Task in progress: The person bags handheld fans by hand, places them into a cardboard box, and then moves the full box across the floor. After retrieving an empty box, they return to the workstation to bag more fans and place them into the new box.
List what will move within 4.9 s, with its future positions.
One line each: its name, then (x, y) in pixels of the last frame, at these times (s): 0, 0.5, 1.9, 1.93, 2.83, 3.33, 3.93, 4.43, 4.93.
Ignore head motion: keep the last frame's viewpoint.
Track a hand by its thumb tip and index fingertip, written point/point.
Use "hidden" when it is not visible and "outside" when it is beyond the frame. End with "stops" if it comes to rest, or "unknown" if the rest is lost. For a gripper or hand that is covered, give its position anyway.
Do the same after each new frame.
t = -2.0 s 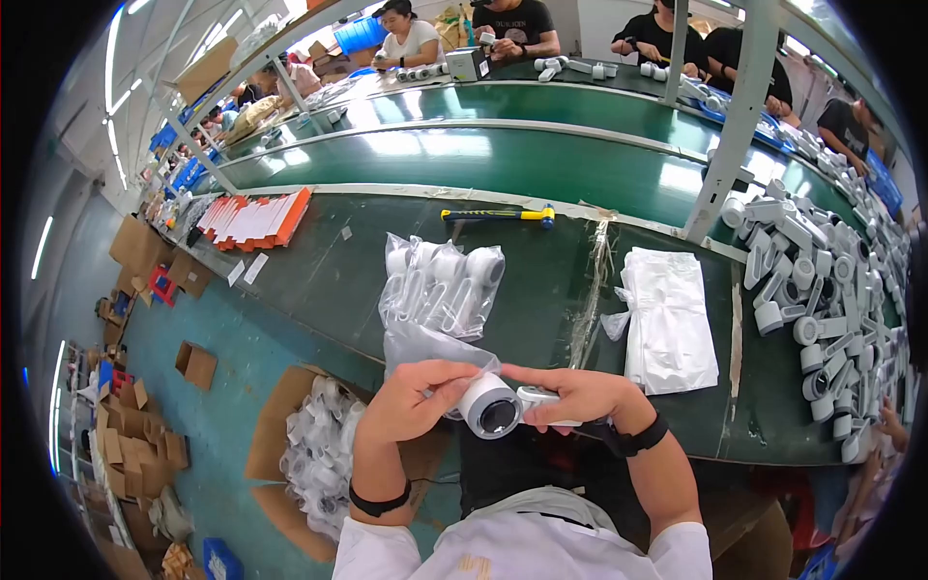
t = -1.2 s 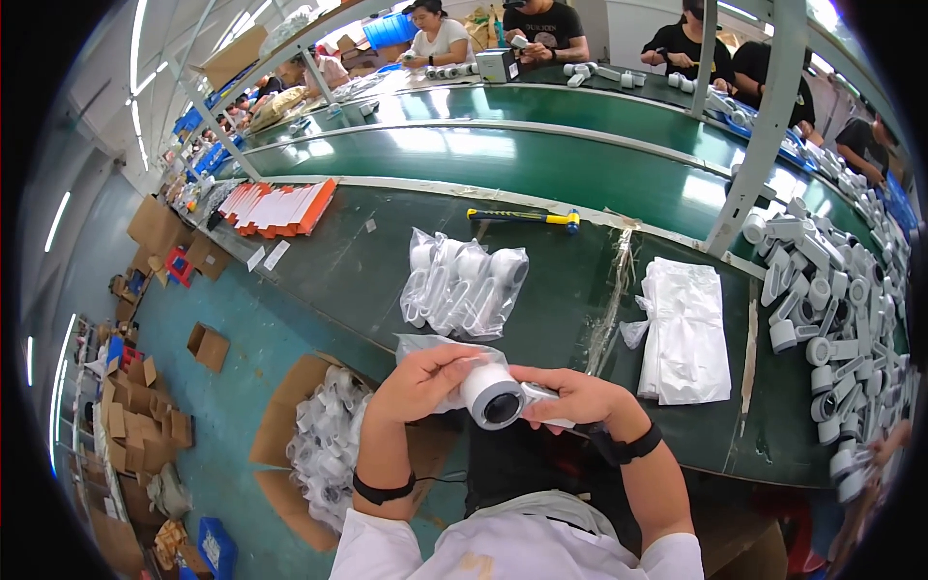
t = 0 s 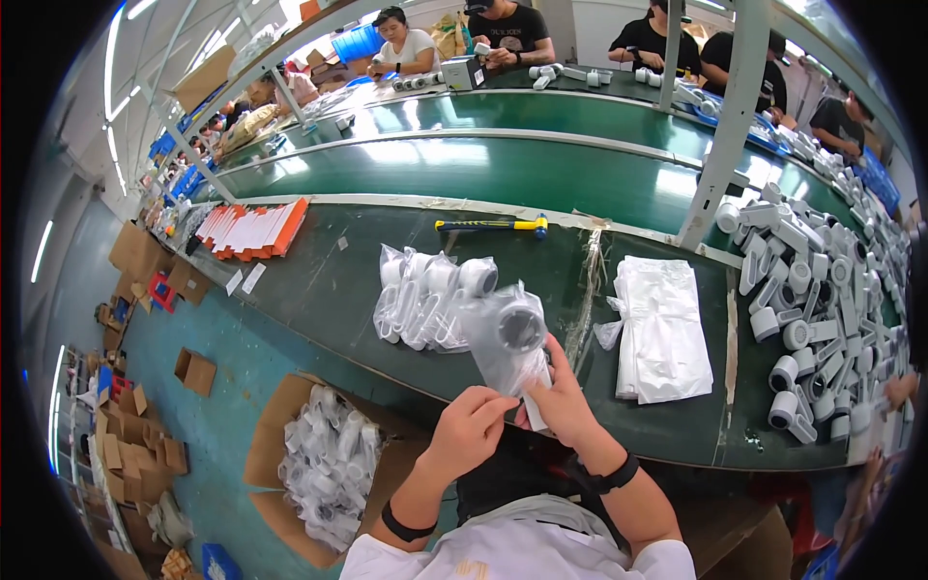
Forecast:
white handheld fan: (528, 355) (519, 365) (497, 358) (495, 357) (499, 306) (497, 316) (497, 316) (486, 312) (488, 309)
clear plastic bag: (505, 342) (508, 359) (500, 358) (498, 357) (505, 306) (501, 315) (501, 315) (490, 314) (493, 312)
bunch of bagged white fans: (402, 293) (402, 293) (402, 293) (402, 293) (402, 293) (402, 293) (402, 293) (403, 271) (395, 278)
left hand: (499, 412)/(514, 403) (485, 404)/(470, 382) (493, 375)/(493, 360) (490, 374)/(493, 361) (498, 335)/(486, 313) (414, 307)/(378, 287) (488, 340)/(450, 300) (458, 333)/(418, 292) (453, 333)/(423, 301)
right hand: (519, 383)/(542, 335) (525, 368)/(516, 362) (519, 409)/(530, 374) (523, 407)/(532, 375) (559, 413)/(563, 408) stops

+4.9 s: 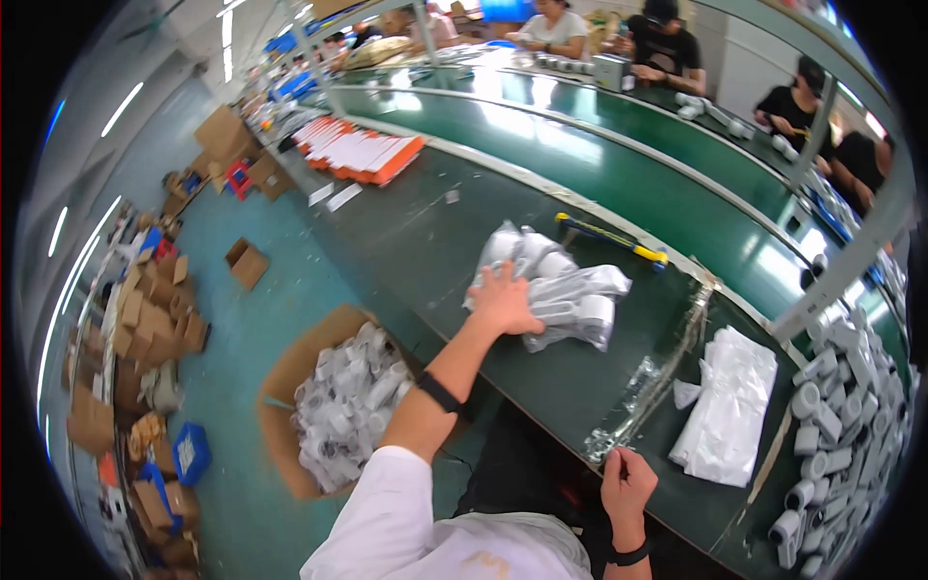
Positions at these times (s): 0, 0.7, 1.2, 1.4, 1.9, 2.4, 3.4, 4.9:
white handheld fan: (579, 320) (588, 322) (587, 323) (586, 323) (589, 325) (595, 335) (614, 349) hidden
clear plastic bag: (581, 325) (592, 325) (590, 328) (590, 328) (592, 332) (597, 342) (620, 355) hidden
bunch of bagged white fans: (566, 290) (571, 292) (580, 294) (581, 294) (587, 300) (590, 309) (596, 319) hidden
left hand: (536, 330)/(516, 285) (545, 330)/(531, 290) (545, 332)/(531, 293) (547, 335)/(532, 286) (574, 331)/(575, 291) (576, 346)/(567, 307) (595, 359)/(580, 326) (327, 353)/(306, 341)

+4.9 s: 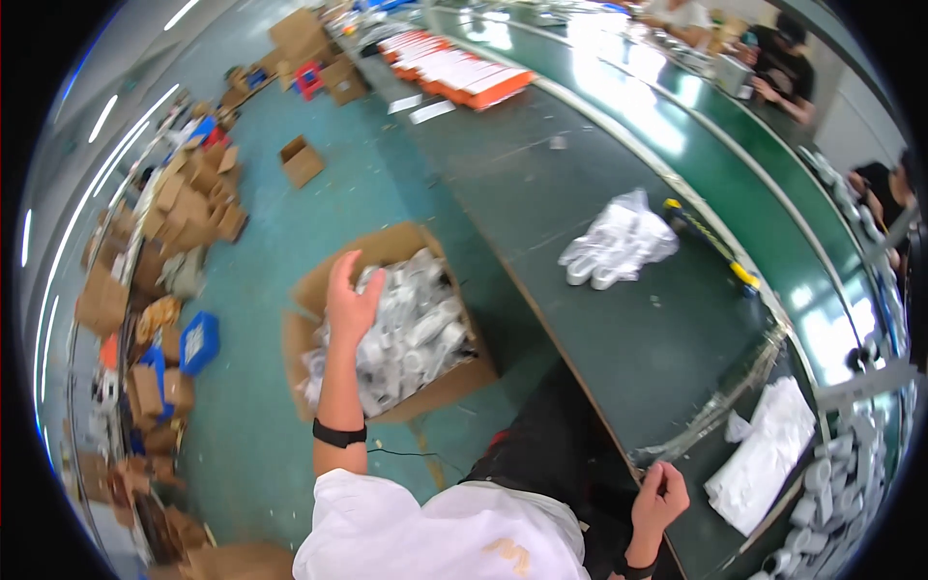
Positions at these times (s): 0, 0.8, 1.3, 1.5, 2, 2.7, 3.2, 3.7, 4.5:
bunch of bagged white fans: (618, 242) (624, 241) (374, 258) (296, 322) (326, 344) hidden hidden hidden hidden
left hand: (383, 276)/(361, 257) (609, 279)/(591, 237) (387, 292)/(353, 284) (323, 331)/(302, 335) (317, 337)/(306, 340) (590, 318)/(585, 287) (644, 341)/(638, 325) (640, 360)/(636, 342) (393, 518)/(384, 515)
right hand: (659, 466)/(660, 465) (656, 463)/(657, 463) (663, 463)/(664, 463) (665, 462)/(665, 465) (671, 462)/(671, 464) (661, 460)/(660, 463) (662, 455)/(663, 457) (646, 478)/(649, 479) (628, 466)/(631, 465)

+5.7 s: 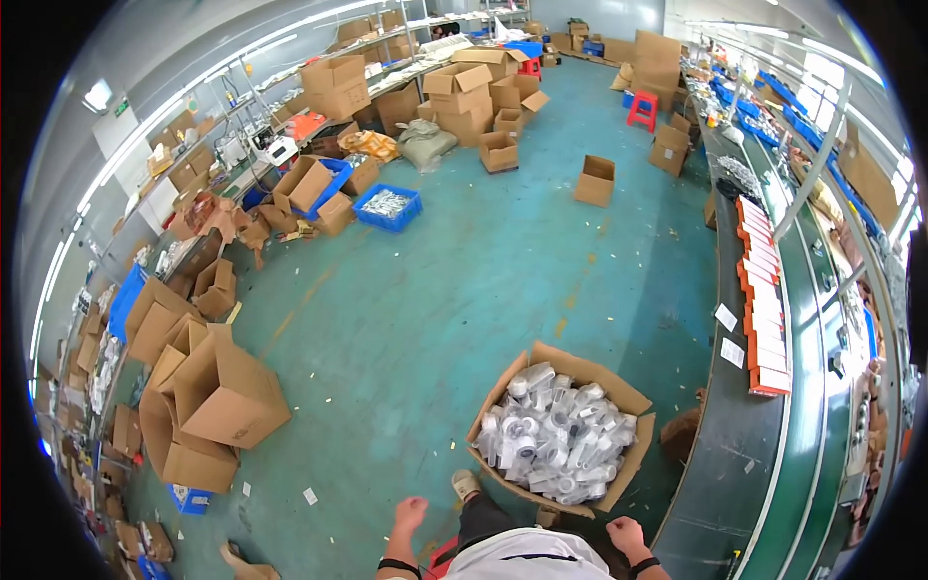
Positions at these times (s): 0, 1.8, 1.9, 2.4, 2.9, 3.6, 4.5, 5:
cardboard box full of bagged fans: (558, 432) (558, 432) (558, 432) (558, 432) (563, 433) (559, 439) (540, 427) (495, 399)
left hand: (423, 500)/(422, 500) (372, 295)/(372, 298) (409, 268)/(407, 272) (523, 304)/(517, 301) (544, 361)/(541, 349) (540, 363)/(536, 354) (548, 348)/(546, 339) (529, 332)/(532, 323)
right hand: (608, 525)/(610, 526) (494, 427)/(493, 434) (488, 442)/(486, 450) (459, 466)/(448, 474) (471, 473)/(458, 474) (476, 469)/(462, 470) (465, 434)/(457, 434) (424, 386)/(419, 384)

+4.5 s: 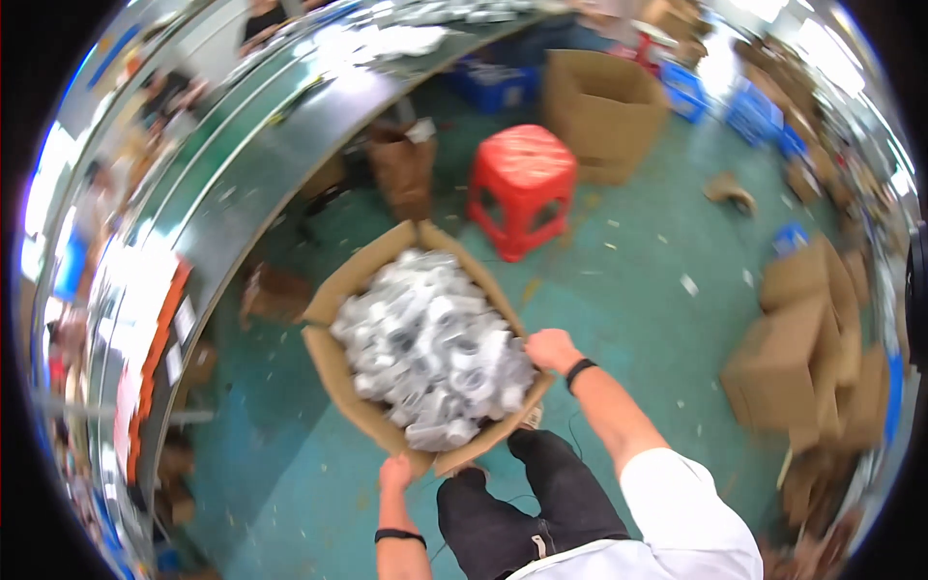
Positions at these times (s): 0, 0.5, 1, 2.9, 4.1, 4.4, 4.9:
cardboard box full of bagged fans: (428, 348) (475, 394) (509, 439) (671, 542) (663, 550) stops
empty cardboard box: (779, 370) (779, 370) (779, 370) (779, 370) (793, 350) (798, 338) (787, 341)
left hand: (400, 454)/(401, 466) (422, 481)/(415, 491) (456, 524)/(453, 533) outside (758, 527)/(753, 528) (751, 509)/(746, 512) (739, 475)/(733, 474)
right hand: (526, 352)/(535, 355) (575, 421)/(581, 424) (620, 466)/(620, 466) (740, 516)/(742, 513) (790, 405)/(787, 401) (810, 364)/(806, 359) (800, 371)/(792, 369)

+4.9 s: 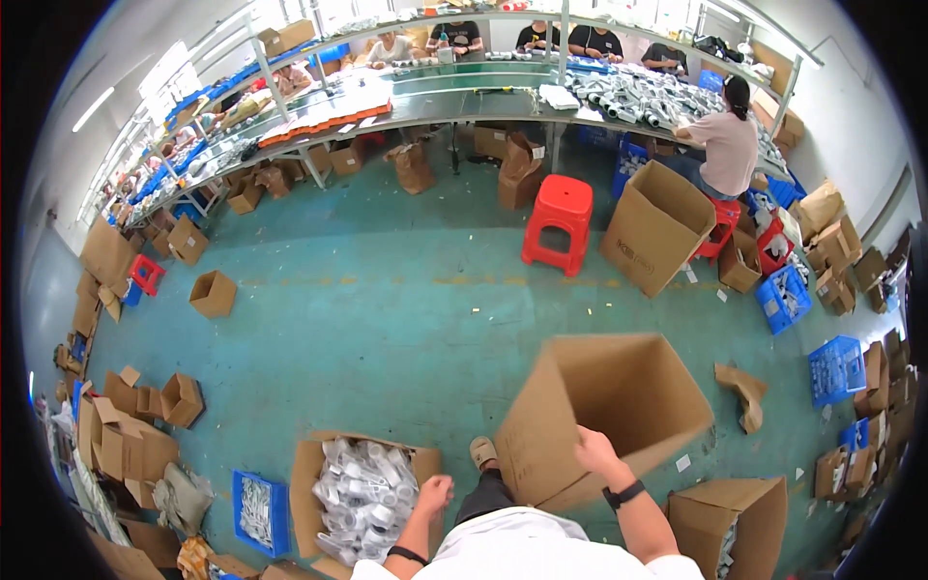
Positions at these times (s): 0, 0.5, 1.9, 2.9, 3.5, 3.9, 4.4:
empty cardboard box: (602, 418) (456, 287) (443, 195) (460, 177) stops
left hand: (451, 475)/(453, 477) (439, 363)/(445, 367) (421, 223)/(420, 232) (518, 187)/(505, 192) (541, 173)/(531, 177) (533, 193)/(520, 198) (520, 170)/(512, 173)
right hand: (580, 444)/(575, 431) (491, 379)/(474, 362) (618, 267)/(620, 272) (679, 265)/(678, 270) (677, 295)/(674, 297) (681, 234)/(679, 237) (638, 65)/(628, 68)

